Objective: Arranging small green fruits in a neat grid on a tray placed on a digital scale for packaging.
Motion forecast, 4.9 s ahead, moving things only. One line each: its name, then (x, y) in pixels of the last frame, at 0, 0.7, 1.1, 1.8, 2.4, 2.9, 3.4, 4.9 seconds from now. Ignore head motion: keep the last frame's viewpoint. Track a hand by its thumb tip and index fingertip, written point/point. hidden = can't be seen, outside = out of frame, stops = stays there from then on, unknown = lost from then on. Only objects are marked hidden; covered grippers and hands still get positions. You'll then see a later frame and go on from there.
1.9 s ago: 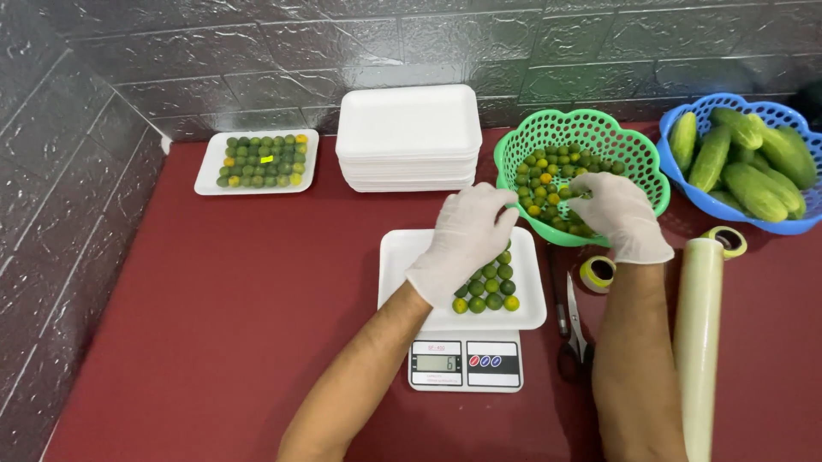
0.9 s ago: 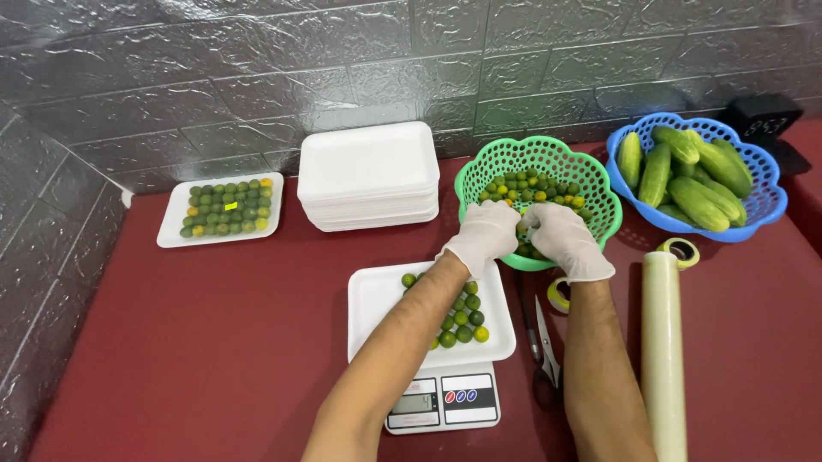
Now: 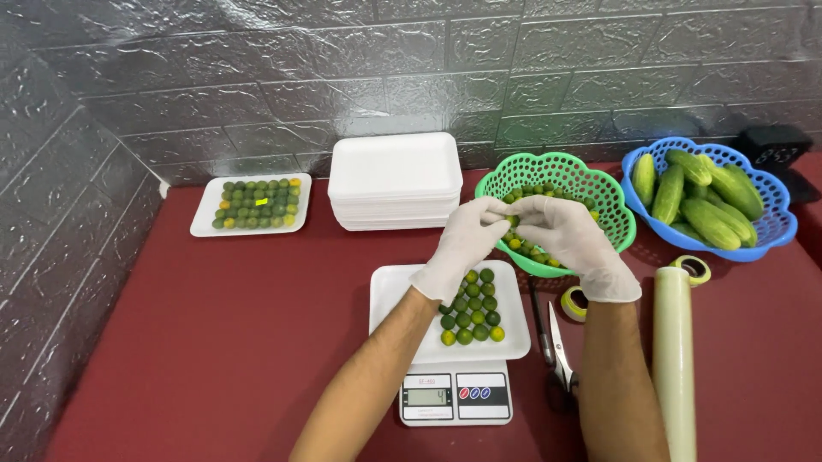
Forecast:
small green citrus fruit: (511, 219) (438, 271) (430, 309) (433, 323) stops
left hand: (507, 226)/(512, 212) (435, 281)/(440, 262) (433, 320)/(429, 303) (434, 333)/(430, 321) (431, 327)/(422, 313) (496, 261)/(494, 253) (530, 228)/(534, 225) (500, 236)/(499, 228)
right hand: (516, 234)/(509, 214) (447, 281)/(437, 255) (442, 304)/(428, 295) (431, 315)/(428, 315) (476, 253)/(463, 255) (576, 212)/(575, 197) (570, 238)/(576, 219) (518, 225)/(500, 222)

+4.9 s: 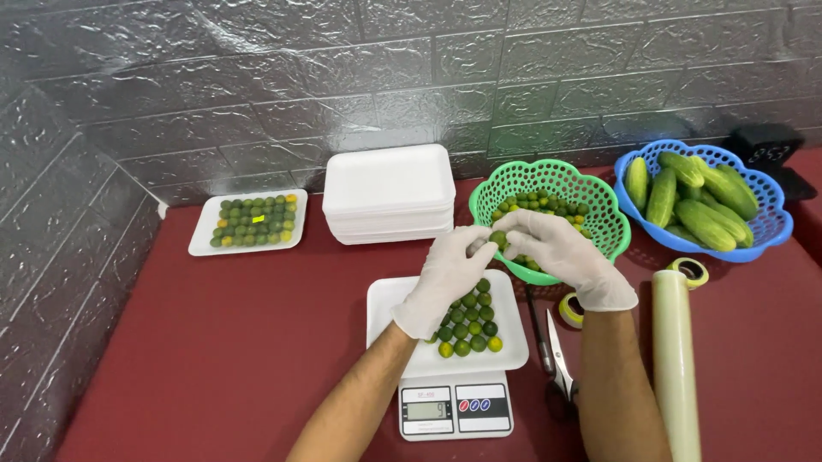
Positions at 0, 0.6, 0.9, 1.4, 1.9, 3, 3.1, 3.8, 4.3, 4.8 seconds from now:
small green citrus fruit: (498, 240) (437, 313) (433, 338) (433, 350) stops
left hand: (493, 246)/(493, 238) (433, 322)/(434, 313) (430, 351)/(424, 338) (433, 366)/(420, 362) (432, 368)/(420, 363) (441, 307)/(437, 313) (460, 279)/(461, 284) (521, 226)/(526, 225) (529, 239)/(528, 226) (523, 234)/(529, 232)
right hand: (509, 235)/(492, 232) (442, 324)/(429, 308) (436, 348)/(427, 334) (439, 364)/(433, 349) (441, 355)/(423, 356) (506, 235)/(499, 222) (536, 217)/(530, 213) (567, 231)/(561, 216) (574, 239)/(567, 222) (561, 240)/(558, 232)

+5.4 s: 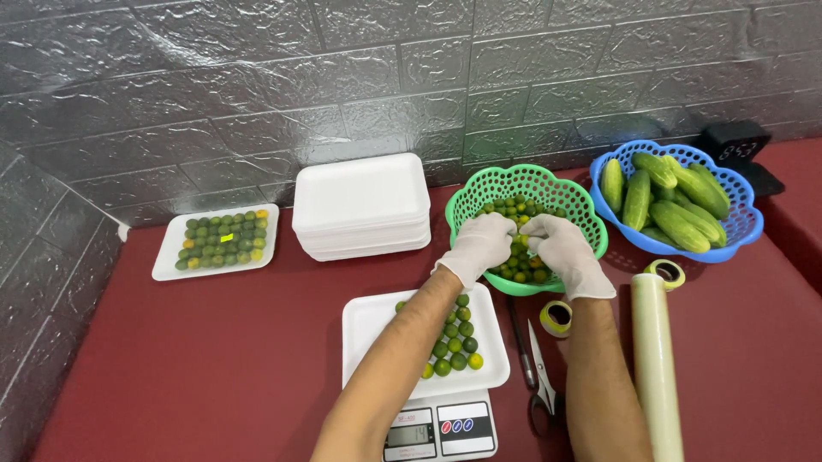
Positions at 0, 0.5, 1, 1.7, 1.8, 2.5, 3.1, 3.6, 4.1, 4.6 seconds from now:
small yellow-green citrus fruit: (523, 239) (474, 240) (394, 293) (389, 306) (389, 307) (388, 309) hidden hidden (389, 310) (389, 310)
left hand: (506, 236)/(515, 239) (471, 239)/(477, 229) (391, 299)/(393, 285) (388, 317)/(382, 308) (388, 318)/(383, 309) (390, 319)/(386, 307) (389, 308)/(384, 299) (484, 244)/(487, 235) (523, 219)/(536, 213) (552, 213)/(557, 209)
right hand: (530, 242)/(523, 230) (471, 255)/(461, 234) (395, 305)/(383, 286) (392, 318)/(390, 308) (393, 318)/(391, 308) (388, 306)/(388, 310) (438, 263)/(420, 257) (565, 210)/(555, 202) (567, 225)/(566, 203) (565, 233)/(563, 211)

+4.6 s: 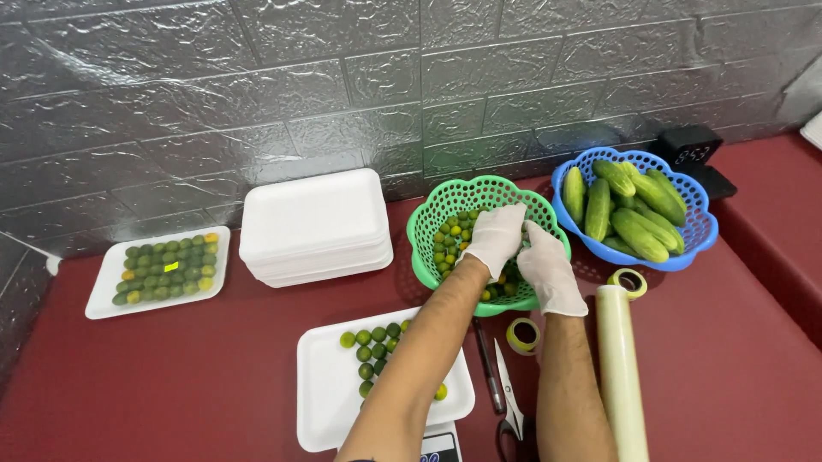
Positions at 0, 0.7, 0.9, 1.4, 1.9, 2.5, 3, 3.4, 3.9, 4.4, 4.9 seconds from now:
small dark green citrus fruit: hidden (507, 239) (492, 243) (436, 260) (375, 307) (356, 337) (352, 347) (353, 346) stops
left hand: (515, 226)/(520, 221) (497, 242)/(509, 226) (482, 246)/(496, 229) (422, 277)/(430, 245) (354, 338)/(352, 303) (340, 361)/(334, 330) (341, 369)/(335, 341) (342, 370)/(335, 338) (345, 368)/(339, 340) (350, 369)/(345, 341) (349, 374)/(342, 341)
right hand: (529, 245)/(527, 222) (518, 250)/(510, 231) (494, 259)/(493, 235) (432, 286)/(428, 258) (370, 332)/(359, 310) (347, 358)/(337, 342) (338, 368)/(336, 354) (343, 360)/(338, 349) (352, 354)/(347, 345) (356, 350)/(350, 344) (359, 341)/(353, 332)

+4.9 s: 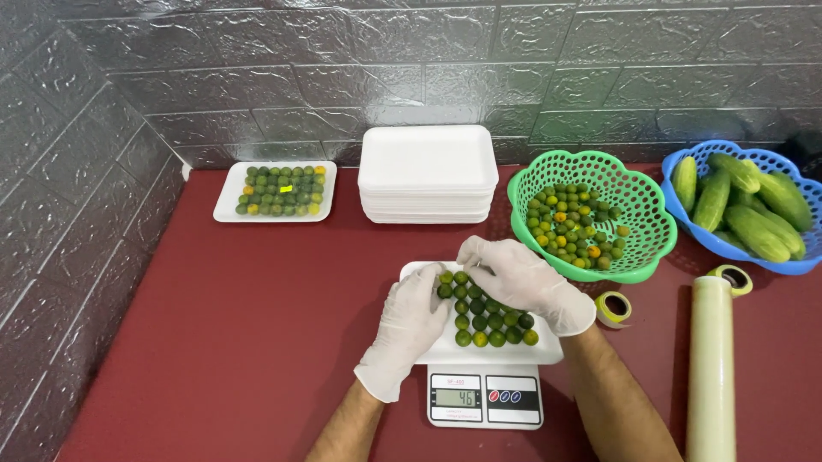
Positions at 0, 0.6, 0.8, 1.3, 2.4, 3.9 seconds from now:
small dark green citrus fruit: hidden hidden hidden hidden (596, 204) (447, 285)
left hand: (447, 304)/(445, 273) (487, 252)/(493, 233) (551, 222)/(560, 214) (593, 215)/(605, 210) (592, 214)/(596, 198) (449, 296)/(447, 276)
right hand: (470, 272)/(465, 264) (633, 188)/(627, 177) (650, 196)/(640, 185) (626, 217)/(622, 203) (614, 212)/(606, 193) (464, 286)/(447, 271)

